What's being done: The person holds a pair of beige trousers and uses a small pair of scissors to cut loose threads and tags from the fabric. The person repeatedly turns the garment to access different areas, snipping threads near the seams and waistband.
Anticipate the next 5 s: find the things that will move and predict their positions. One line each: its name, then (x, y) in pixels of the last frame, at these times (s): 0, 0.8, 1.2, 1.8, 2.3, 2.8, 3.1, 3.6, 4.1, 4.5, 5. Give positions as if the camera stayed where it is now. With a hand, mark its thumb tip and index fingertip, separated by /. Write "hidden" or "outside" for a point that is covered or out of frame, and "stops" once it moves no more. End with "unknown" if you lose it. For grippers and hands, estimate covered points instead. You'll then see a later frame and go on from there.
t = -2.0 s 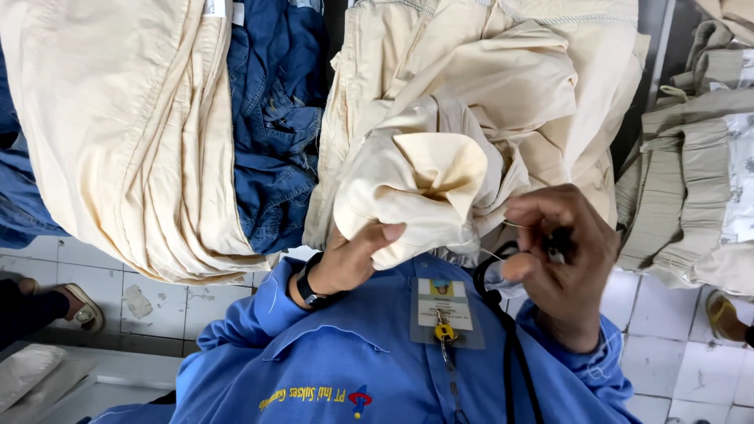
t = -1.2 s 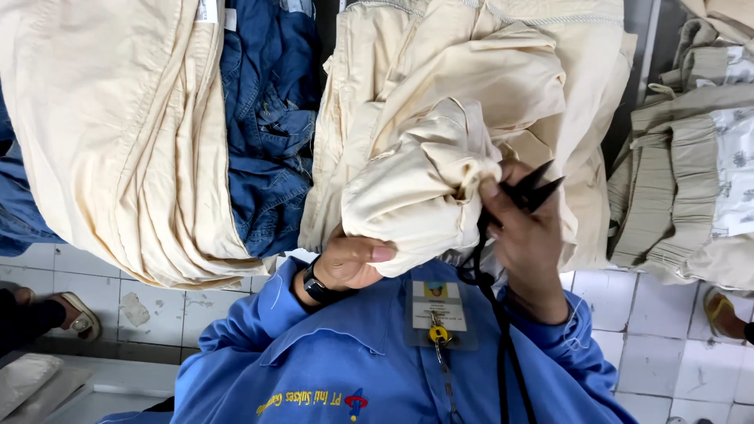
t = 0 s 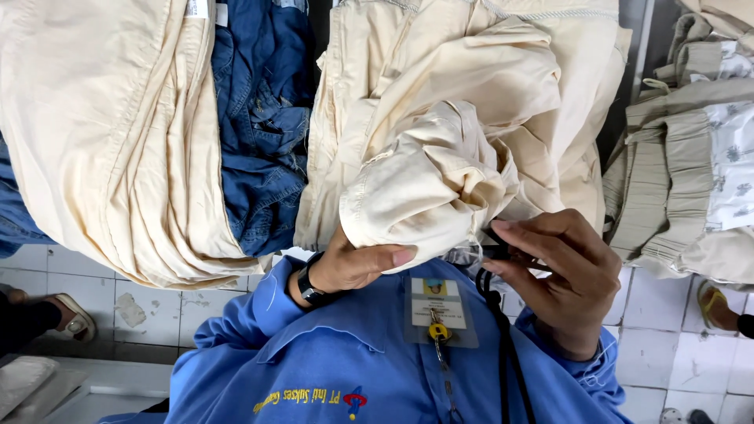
beige trousers: (438, 174) (420, 128) (401, 117) (388, 161) (396, 161) (385, 158) (393, 158) (390, 154) (400, 159) stops
small black scissors: (507, 250) (578, 192) (459, 213) (476, 230) (483, 235) (480, 228) (439, 253) (459, 249) (495, 212) (501, 234) (475, 238)
left hand: (412, 263)/(420, 198) (289, 152)/(340, 55) (277, 71)/(276, 42) (327, 242)/(342, 214) (380, 244)/(382, 245) (403, 250)/(410, 243) (410, 265)/(419, 250) (405, 236)/(410, 223) (412, 234)/(420, 239) (410, 230)/(421, 236) (418, 229)/(430, 234)
right hand: (486, 262)/(506, 231) (542, 202)/(537, 180) (428, 236)/(433, 188) (432, 246)/(448, 194) (449, 217)/(449, 213) (454, 247)/(469, 192) (433, 269)/(446, 238) (401, 265)/(431, 221) (448, 205)/(450, 208) (467, 247)/(466, 219) (455, 246)/(455, 224)

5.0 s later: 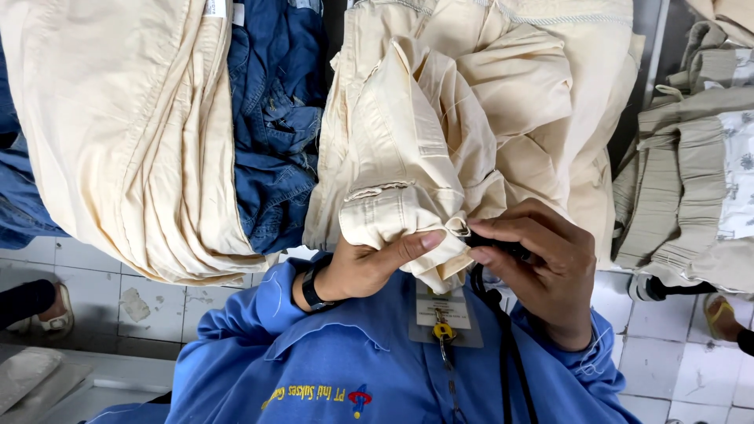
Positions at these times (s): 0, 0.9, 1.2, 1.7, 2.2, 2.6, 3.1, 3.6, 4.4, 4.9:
beige trousers: (422, 165) (410, 165) (408, 158) (413, 166) (419, 165) (424, 168) (422, 170) (403, 156) (398, 142) (389, 145)
small black scissors: (492, 244) (553, 165) (500, 239) (534, 261) (578, 287) (514, 264) (540, 270) (468, 266) (625, 164) (547, 203)
left hand: (438, 234)/(450, 239) (395, 245)/(408, 191) (381, 224)/(397, 177) (409, 261)/(402, 206) (408, 272)/(407, 247) (413, 274)/(415, 239) (410, 270)/(412, 235) (324, 186)/(383, 152) (251, 153)/(299, 118) (275, 186)/(328, 156)
right hand: (472, 251)/(473, 229) (501, 154)/(499, 149) (448, 262)/(461, 227) (468, 258)/(492, 240) (527, 270)/(525, 259) (492, 272)/(528, 253) (518, 261)/(543, 257) (459, 280)/(484, 253) (574, 143)/(592, 138) (504, 185)/(518, 162)

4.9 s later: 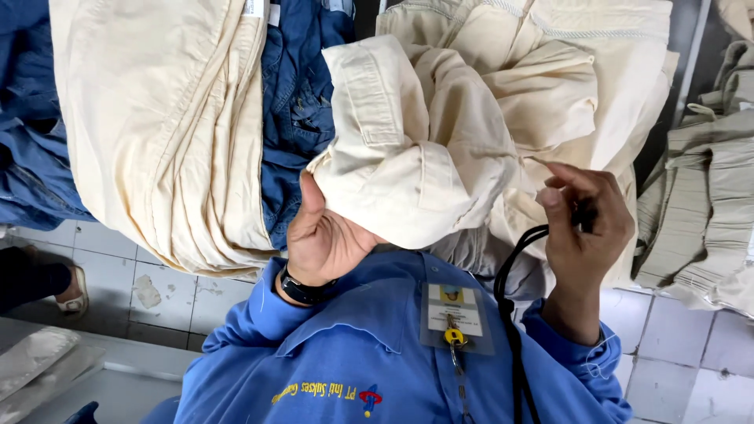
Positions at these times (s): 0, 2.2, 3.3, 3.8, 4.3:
beige trousers: (424, 147) (507, 178) (420, 174) (392, 190) (239, 268)
small black scissors: (582, 214) hidden (589, 216) (459, 233) (542, 77)
left hand: (309, 182)/(363, 155) (360, 204)/(375, 206) (393, 225)/(423, 189) (356, 163)/(362, 140) outside
right hand: (539, 194)/(553, 172) outside (533, 232)/(570, 151) (394, 219)/(407, 190) (479, 80)/outside

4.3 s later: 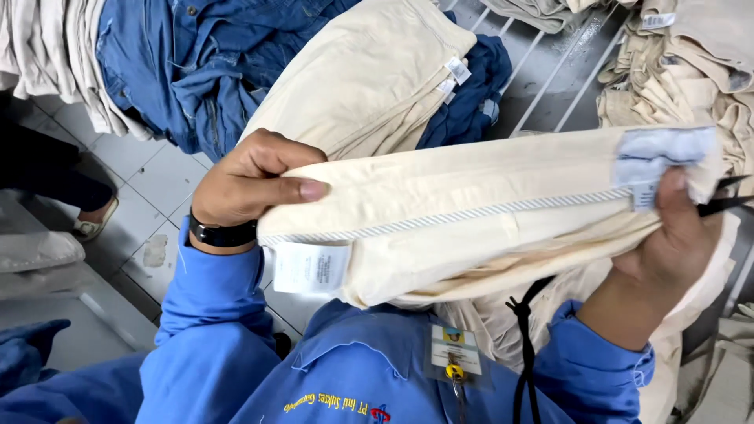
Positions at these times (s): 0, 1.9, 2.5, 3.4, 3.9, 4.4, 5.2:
beige trousers: (483, 218) (568, 202) (526, 178) (540, 199) (554, 218) (511, 254) (543, 278)
small black scissors: (721, 197) (688, 187) (710, 163) (575, 303) (577, 318) (711, 367) (676, 355)
left hand: (325, 198)/(315, 215) (456, 194)/(452, 193) (416, 183)/(395, 192) (483, 292)/(503, 238) (444, 281)/(454, 229) (350, 140)/(335, 113) (500, 220)/(503, 177)
right hand: (678, 182)/(702, 144) (645, 182)/(695, 156) (693, 155)/(719, 128) (536, 284)/(544, 273) (552, 294)/(543, 300) (672, 351)/(692, 351) (653, 340)/(663, 330)

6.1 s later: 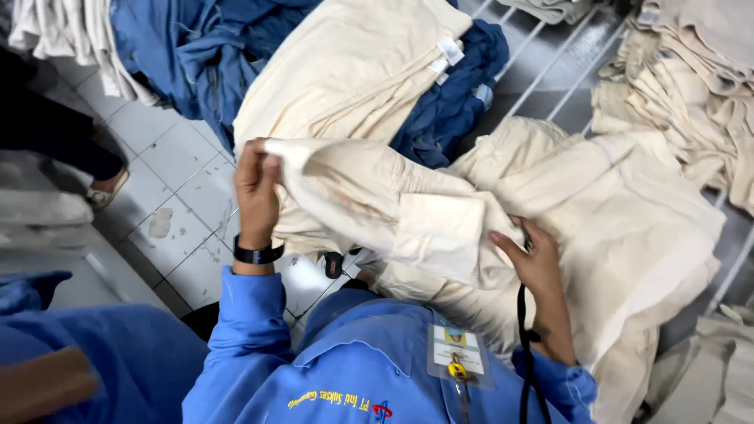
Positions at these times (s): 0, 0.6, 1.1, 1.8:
beige trousers: (395, 212) (320, 279) (254, 192) outside
small black scissors: (525, 238) (398, 228) (307, 247) (629, 236)
left hand: (266, 165)/(274, 159) (308, 169)/(301, 150) (286, 216)/(273, 202) outside
right hand: (489, 246)/(506, 227) (376, 226)/(383, 215) (283, 258)/(279, 242) (608, 217)/(640, 193)

